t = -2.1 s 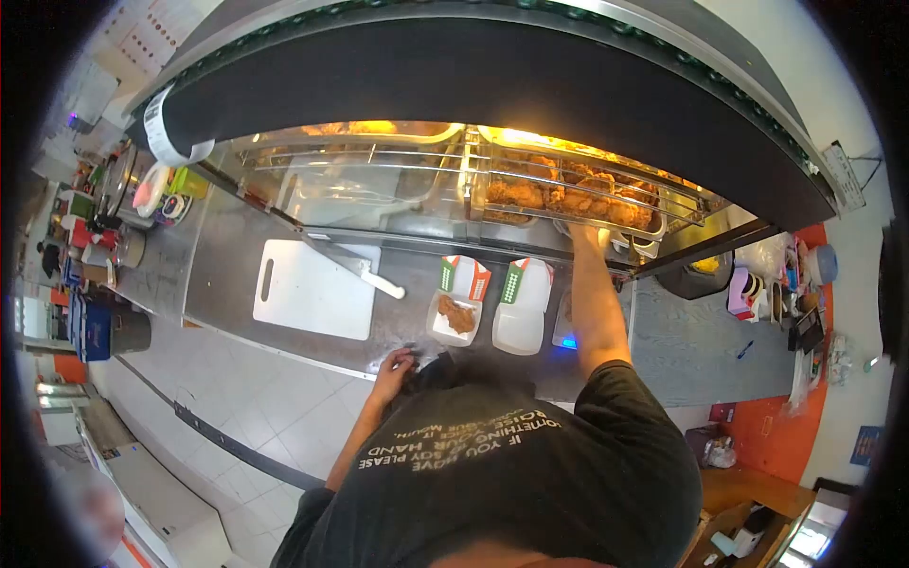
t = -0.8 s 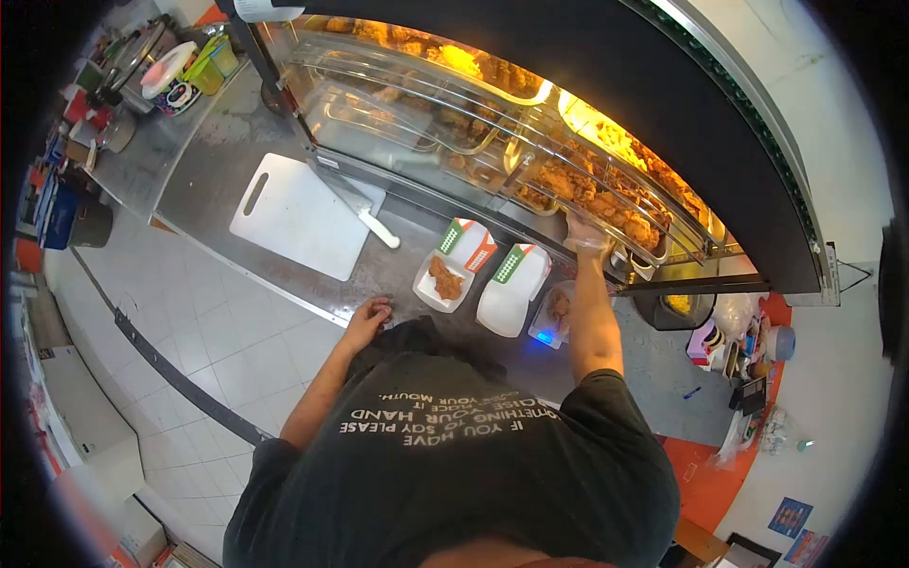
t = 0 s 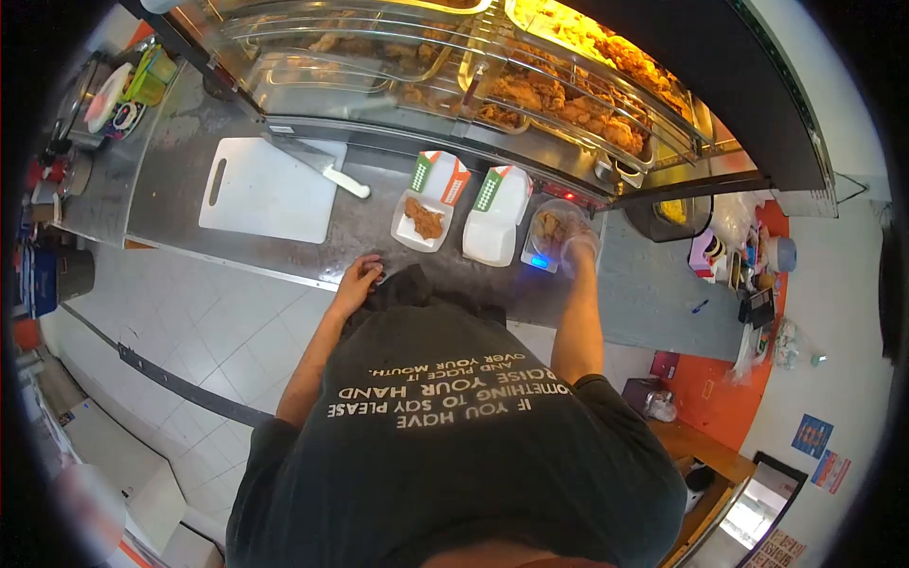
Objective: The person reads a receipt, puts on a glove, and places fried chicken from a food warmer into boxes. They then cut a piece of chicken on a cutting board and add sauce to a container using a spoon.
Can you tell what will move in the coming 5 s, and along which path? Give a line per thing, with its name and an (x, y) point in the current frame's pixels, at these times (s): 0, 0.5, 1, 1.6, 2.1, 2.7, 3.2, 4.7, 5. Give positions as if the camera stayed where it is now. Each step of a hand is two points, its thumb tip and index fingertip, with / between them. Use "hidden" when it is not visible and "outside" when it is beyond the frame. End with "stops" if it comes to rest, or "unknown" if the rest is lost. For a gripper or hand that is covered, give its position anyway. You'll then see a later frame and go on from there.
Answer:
sliding glass door: (362, 68) (362, 68) (362, 68) (362, 68) (362, 68) (362, 68) (362, 68) (382, 60) (484, 84)
handful of small fried chicken bits: (567, 229) (564, 242) (579, 237) (553, 136) hidden hidden hidden hidden hidden
left hand: (379, 266)/(380, 258) (371, 281)/(371, 272) (376, 284)/(376, 274) (366, 286)/(365, 276) (341, 295)/(340, 284) (372, 272)/(372, 263) (435, 174)/(428, 146) (529, 144)/(507, 99) (599, 184)/(591, 132)
right hand: (571, 215)/(569, 225) (613, 223)/(601, 220) (588, 236)/(591, 233) (538, 132)/(545, 132) (546, 120)/(552, 125) (582, 227)/(588, 222) (602, 261)/(599, 261) (623, 188)/(625, 183) (637, 256)/(636, 254)

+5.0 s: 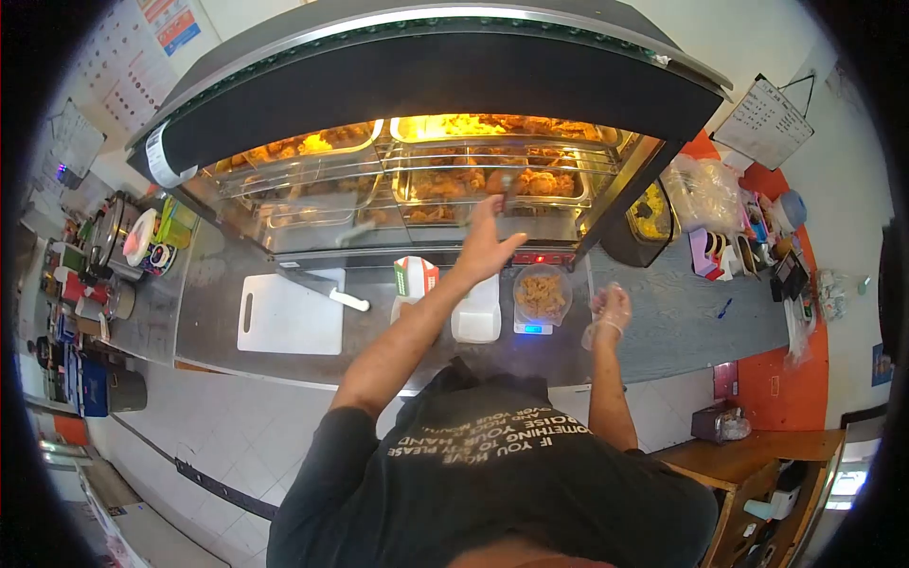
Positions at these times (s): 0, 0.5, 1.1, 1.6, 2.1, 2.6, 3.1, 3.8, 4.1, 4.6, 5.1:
white paper receipt: (163, 158) (163, 158) (163, 158) (172, 170) (168, 178) (163, 181) (165, 181) (165, 182) (168, 179) (171, 178) (175, 174)
sliding glass door: (415, 192) (495, 180) stops
left hand: (522, 236)/(499, 195) (594, 244)/(581, 202) (190, 213)/(166, 213) (180, 215)/(154, 192) (165, 221)/(161, 203) (159, 222)/(158, 204) (161, 220)/(157, 202) (161, 218)/(156, 200) (163, 217)/(160, 199) (165, 214)/(163, 199) (173, 213)/(170, 200)
right hand: (612, 286)/(612, 285) (593, 297)/(592, 296) (565, 287)/(567, 286) (455, 291)/(458, 287) (410, 311)/(412, 306) (404, 325)/(408, 323) (387, 331)/(398, 329) (404, 345)/(412, 337) (407, 348)/(413, 339) (401, 336)/(410, 332) (377, 314)/(382, 311)

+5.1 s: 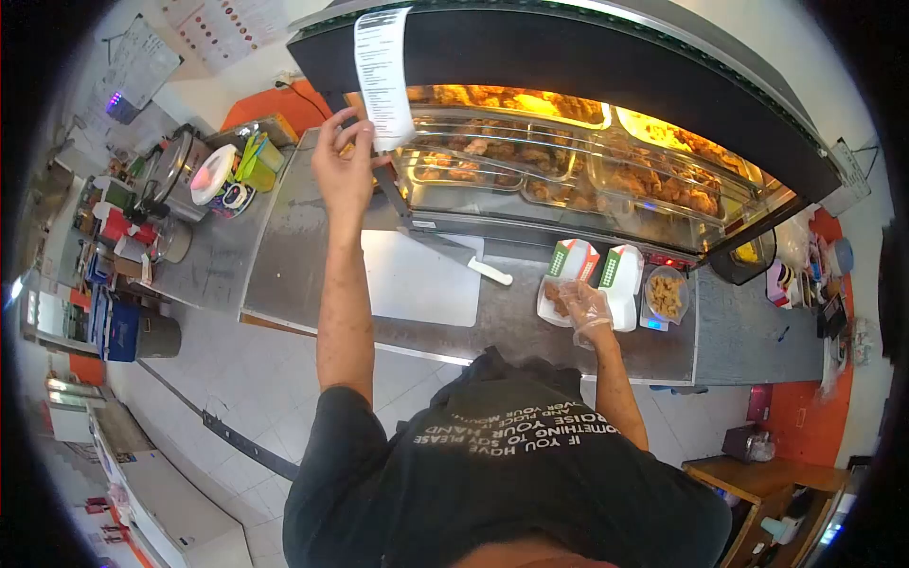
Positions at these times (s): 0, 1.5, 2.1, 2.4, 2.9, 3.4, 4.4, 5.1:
fried chicken fillet: hidden hidden hidden hidden hidden (530, 86) (442, 186) (420, 282)
left hand: (368, 127)/(357, 110) (374, 124)/(352, 107) (383, 118)/(352, 94) (380, 134)/(346, 111) (420, 183)/(397, 166) (435, 269)/(440, 237) (340, 296)/(332, 289) (335, 320)/(326, 315)
right hand: (566, 292)/(565, 289) (595, 296)/(590, 287) (589, 312)/(586, 308) (600, 308)/(599, 303) (551, 278)/(553, 272) (508, 91)/(532, 83) (428, 184)/(440, 171) (465, 262)/(465, 246)

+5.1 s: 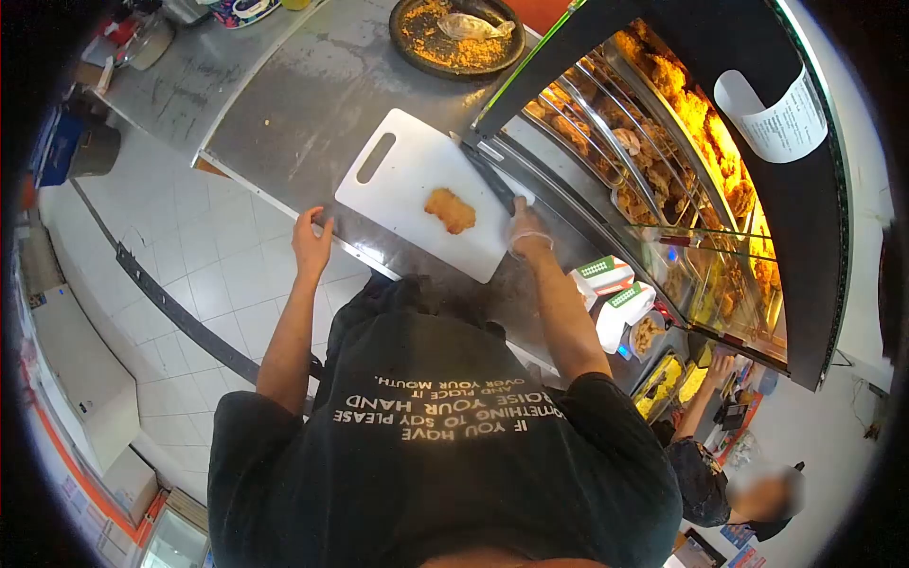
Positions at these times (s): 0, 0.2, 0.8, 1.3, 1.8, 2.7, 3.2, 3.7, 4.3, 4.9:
white-handled kitchen knife: (500, 190) (465, 192) (456, 217) (476, 195) (492, 195) (448, 222) (462, 227) (469, 230) (473, 225) (485, 225)
left hand: (332, 218)/(321, 207) (349, 196)/(341, 185) (463, 162)/(455, 161) (426, 152)/(419, 148) (347, 200)/(342, 201) (487, 194)/(482, 191) (495, 188)/(487, 191) (506, 189)/(500, 192) (516, 188)/(509, 189) (526, 188)/(513, 189)
right hand: (513, 217)/(518, 199) (495, 225)/(500, 218) (473, 237)/(478, 234) (493, 225)/(502, 216) (454, 213)/(448, 194) (449, 251)/(455, 253) (463, 252)/(468, 256) (477, 250)/(472, 262) (484, 252)/(479, 257) (504, 253)/(501, 254)

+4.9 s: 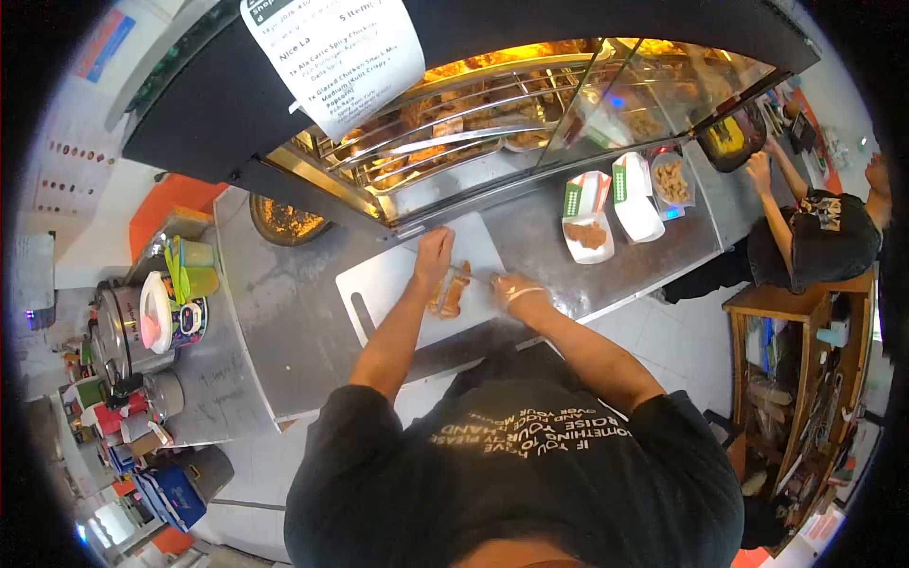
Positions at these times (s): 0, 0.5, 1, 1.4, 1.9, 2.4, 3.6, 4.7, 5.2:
white-handled kitchen knife: (469, 274) (467, 253) (481, 240) stops
brown paper takeout box: hidden hidden hidden hidden hidden (130, 477) (117, 458) (163, 522) (245, 491)
sliding glass door: (639, 97) (639, 97) (647, 93) (555, 102) (510, 127) hidden hidden hidden (651, 97)
left hand: (451, 232)/(447, 241) (380, 398)/(396, 405) (455, 456)/(462, 455) (495, 492)/(474, 487) (407, 517)/(398, 511) (231, 471)/(233, 469) (131, 450)/(132, 449) (197, 483)/(194, 477) (268, 434)/(268, 429)
right hand: (497, 281)/(499, 280) (489, 253)/(499, 246) (538, 156)/(575, 126) (424, 195)/(453, 155) (340, 223)/(361, 208) (174, 319)/(172, 324) (186, 403)/(186, 400) (291, 506)/(299, 505) (351, 510)/(358, 507)

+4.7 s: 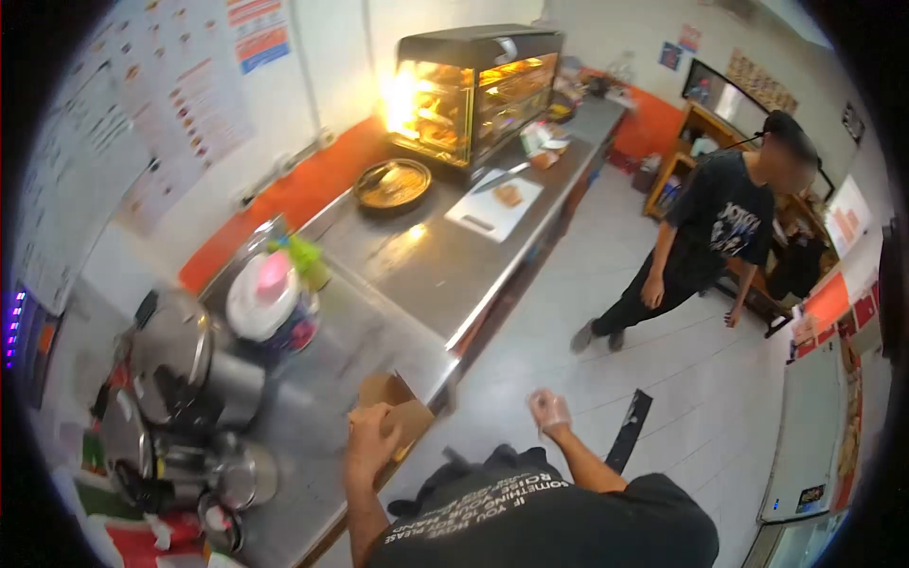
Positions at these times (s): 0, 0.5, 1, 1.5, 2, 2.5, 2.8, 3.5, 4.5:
brown paper takeout box: (391, 412) (508, 251) (481, 199) (491, 190) (481, 189) (492, 165) (511, 157) (521, 150) (525, 140)
left hand: (398, 425)/(391, 412) (470, 289)/(468, 284) (482, 273)/(439, 267) (476, 239)/(465, 266) (468, 242)/(448, 258) (479, 225)/(450, 232) (501, 226)/(470, 227) (512, 218)/(483, 224) (517, 211)/(486, 202)
right hand: (531, 400)/(536, 396) (578, 333)/(579, 332) (564, 216)/(565, 217) (526, 180)/(515, 172) (542, 182)/(537, 177) (515, 172)/(512, 174) (507, 188)/(501, 184) (515, 196)/(501, 178) (498, 192)/(490, 191)

